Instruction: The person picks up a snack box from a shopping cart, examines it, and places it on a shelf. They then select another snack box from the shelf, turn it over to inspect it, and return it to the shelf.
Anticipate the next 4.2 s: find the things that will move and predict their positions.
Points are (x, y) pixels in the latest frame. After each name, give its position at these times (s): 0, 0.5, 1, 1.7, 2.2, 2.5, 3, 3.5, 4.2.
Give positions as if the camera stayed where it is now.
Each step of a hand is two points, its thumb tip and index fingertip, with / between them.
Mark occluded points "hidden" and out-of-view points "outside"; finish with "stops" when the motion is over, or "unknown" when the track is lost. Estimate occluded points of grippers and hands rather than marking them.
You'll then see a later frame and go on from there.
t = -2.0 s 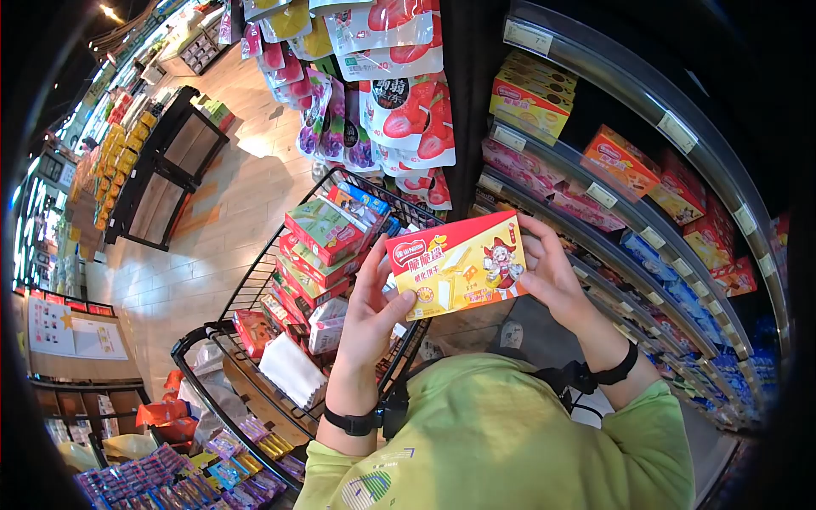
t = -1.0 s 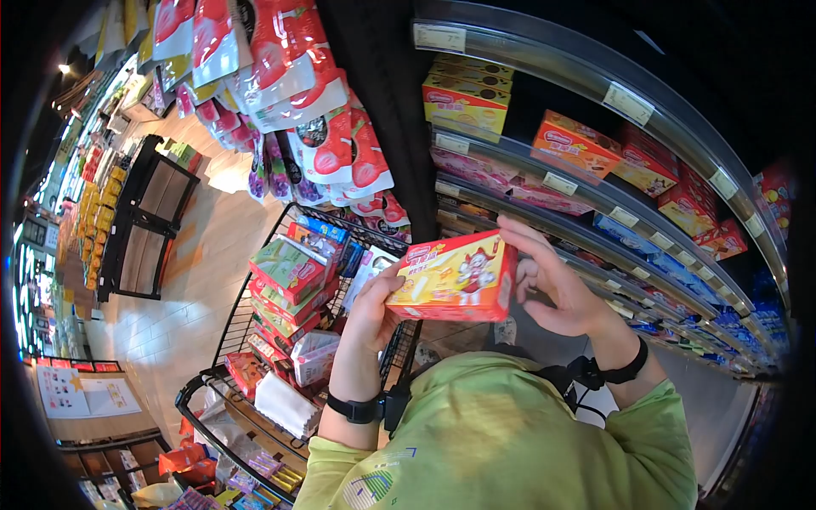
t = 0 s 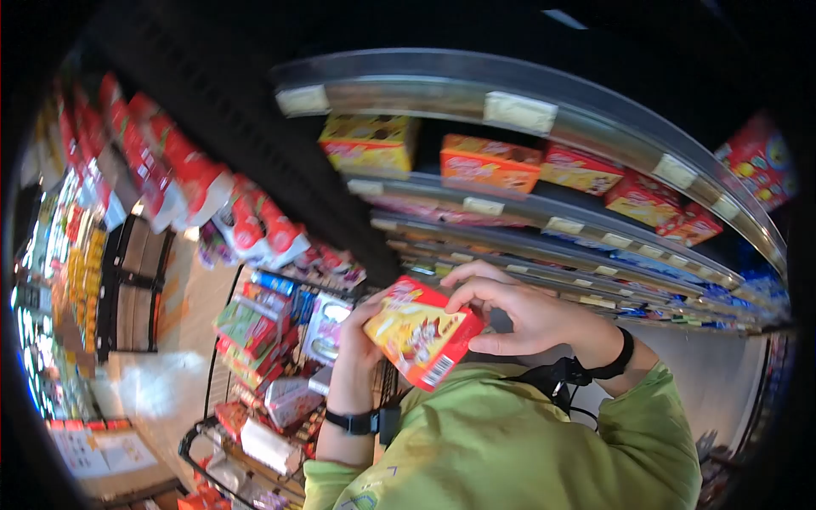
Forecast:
red and yellow wafer box: (423, 331) (591, 214) (576, 182) (572, 174) (576, 171) stops
left hand: (381, 307)/(401, 287) (552, 254)/(554, 205) (577, 221)/(549, 173) (607, 233)/(590, 190) (608, 216)/(582, 172) (608, 220)/(587, 179) (612, 231)/(599, 191) (611, 234)/(599, 195) (594, 232)/(592, 198)
right hand: (469, 345)/(455, 306) (613, 236)/(619, 202) (599, 197)/(605, 163) (592, 186)/(593, 145) (600, 174)/(604, 155) (629, 196)/(632, 164) (651, 217)/(663, 176) (653, 215)/(663, 174) (662, 234)/(662, 191)

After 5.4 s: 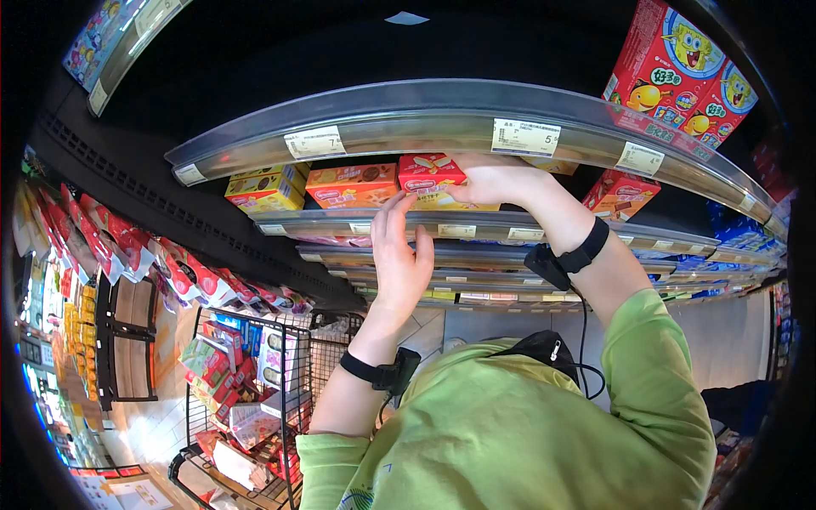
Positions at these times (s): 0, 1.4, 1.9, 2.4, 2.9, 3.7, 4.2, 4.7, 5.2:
red and yellow wafer box: (444, 181) (459, 182) (468, 182) (468, 181) (467, 174) hidden hidden hidden hidden
red and yellow wafer box: (553, 166) (553, 166) (553, 166) (559, 168) (565, 169) (445, 179) (458, 183) (466, 182) (472, 180)
left hand: (418, 230)/(412, 197) (463, 211)/(450, 154) (453, 199)/(455, 155) (440, 192)/(459, 152) (442, 175)/(453, 148) (386, 214)/(390, 166) (422, 219)/(437, 163) (435, 218)/(455, 162) (439, 223)/(454, 164)
right hand: (451, 189)/(442, 161) (473, 156)/(474, 143) (517, 177)/(516, 155) (549, 132)/(550, 115) (562, 180)/(571, 154) (463, 188)/(456, 153) (505, 194)/(508, 153) (498, 210)/(494, 158) (532, 231)/(544, 178)

